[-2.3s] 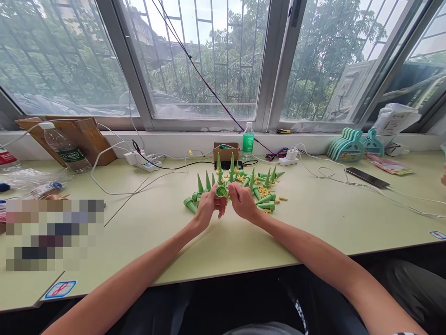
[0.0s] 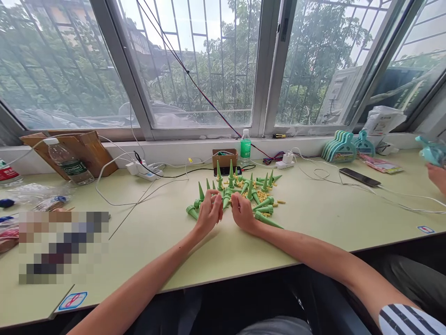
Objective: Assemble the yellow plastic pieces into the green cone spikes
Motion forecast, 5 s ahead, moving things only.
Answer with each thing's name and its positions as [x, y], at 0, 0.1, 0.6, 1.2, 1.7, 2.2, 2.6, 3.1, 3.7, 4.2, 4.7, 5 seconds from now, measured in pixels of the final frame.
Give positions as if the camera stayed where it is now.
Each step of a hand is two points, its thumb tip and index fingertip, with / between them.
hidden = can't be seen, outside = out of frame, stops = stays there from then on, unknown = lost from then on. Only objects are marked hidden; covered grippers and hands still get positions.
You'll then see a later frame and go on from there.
green plastic cone spike: [226, 202] [226, 203] [229, 208] [231, 212] [231, 207] [234, 214] [234, 214] [229, 213] [227, 210] [230, 208] [229, 204] [229, 203]
left hand: [221, 195]/[221, 197] [223, 196]/[224, 197] [228, 201]/[226, 202] [230, 209]/[230, 208] [226, 214]/[235, 214] [230, 219]/[235, 219] [228, 217]/[234, 217] [229, 222]/[229, 212] [228, 203]/[227, 213] [231, 205]/[230, 209] stops
right hand: [233, 195]/[235, 206] [233, 197]/[235, 207] [233, 198]/[236, 207] [234, 197]/[237, 211] [235, 198]/[237, 214] [237, 201]/[241, 217] [237, 202]/[241, 215] [234, 203]/[236, 217] [233, 205]/[235, 217] [235, 204]/[240, 213] stops

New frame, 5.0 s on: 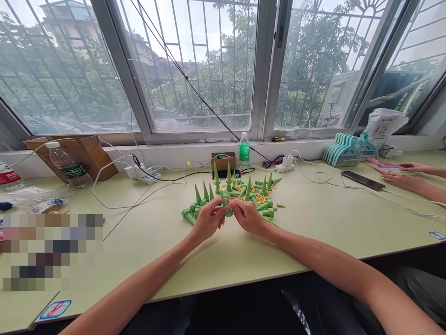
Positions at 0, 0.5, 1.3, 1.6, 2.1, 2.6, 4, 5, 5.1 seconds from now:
right hand: [232, 204]/[238, 215] [223, 216]/[235, 218] [221, 221]/[234, 223] [221, 221]/[234, 222] [221, 220]/[233, 222] [221, 221]/[231, 222] [227, 207]/[237, 214] [242, 204]/[237, 202] [242, 204]/[237, 202]

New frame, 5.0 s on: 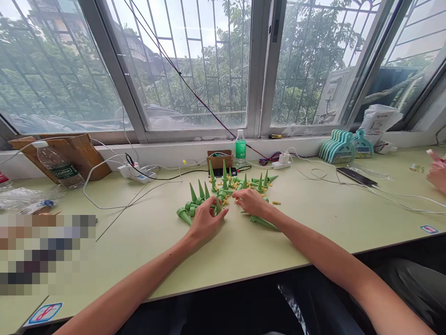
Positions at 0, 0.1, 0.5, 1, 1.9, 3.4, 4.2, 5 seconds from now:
right hand: [238, 202]/[234, 200] [238, 202]/[233, 200] [240, 203]/[234, 201] [239, 202]/[233, 200] [235, 202]/[234, 200] [231, 200]/[227, 204] [227, 205]/[224, 208] [228, 203]/[223, 206]

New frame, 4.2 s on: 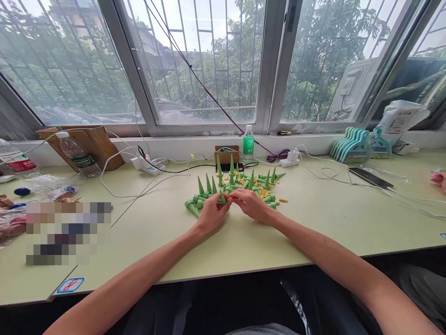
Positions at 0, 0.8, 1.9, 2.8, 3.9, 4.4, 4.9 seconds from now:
right hand: [233, 199]/[230, 202] [234, 197]/[229, 200] [233, 197]/[231, 201] [232, 200]/[231, 204] [231, 203]/[231, 201] [230, 204]/[231, 203] [231, 203]/[237, 208]

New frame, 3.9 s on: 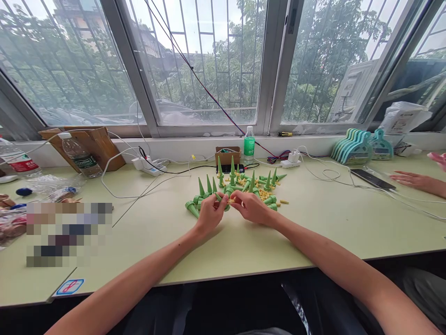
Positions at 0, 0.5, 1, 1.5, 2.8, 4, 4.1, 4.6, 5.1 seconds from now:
green plastic cone spike: [222, 201] [221, 201] [222, 202] [221, 202] [221, 204] [231, 217] [231, 218] [223, 219] [229, 207]
small yellow plastic piece: [231, 201] [231, 202] [232, 203] [232, 204] [230, 203] [240, 217] [239, 217] hidden hidden
left hand: [229, 197]/[226, 205] [229, 197]/[227, 205] [229, 198]/[226, 206] [229, 197]/[226, 205] [228, 200]/[225, 209] [236, 220]/[236, 220] [237, 222]/[235, 220] [231, 219]/[229, 224] [227, 209]/[230, 204]
right hand: [232, 204]/[231, 202] [231, 205]/[232, 204] [232, 204]/[237, 209] [232, 206]/[232, 205] [230, 204]/[238, 211] [238, 194]/[244, 206] [238, 195]/[245, 208] [225, 209]/[225, 214] [237, 197]/[238, 204]

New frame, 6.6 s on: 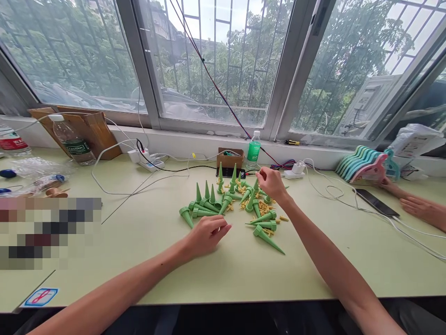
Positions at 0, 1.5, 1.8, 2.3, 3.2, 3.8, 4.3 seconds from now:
left hand: [228, 226]/[219, 237] [245, 209]/[246, 200] [247, 210]/[248, 206] [247, 210]/[246, 213] [247, 218]/[242, 221] [246, 220]/[243, 226] [244, 223]/[241, 225]
right hand: [256, 173]/[262, 179] [260, 194]/[265, 204] [265, 192]/[270, 204] [264, 191]/[268, 202] [262, 192]/[262, 199] [247, 192]/[249, 196] [247, 189]/[247, 192]

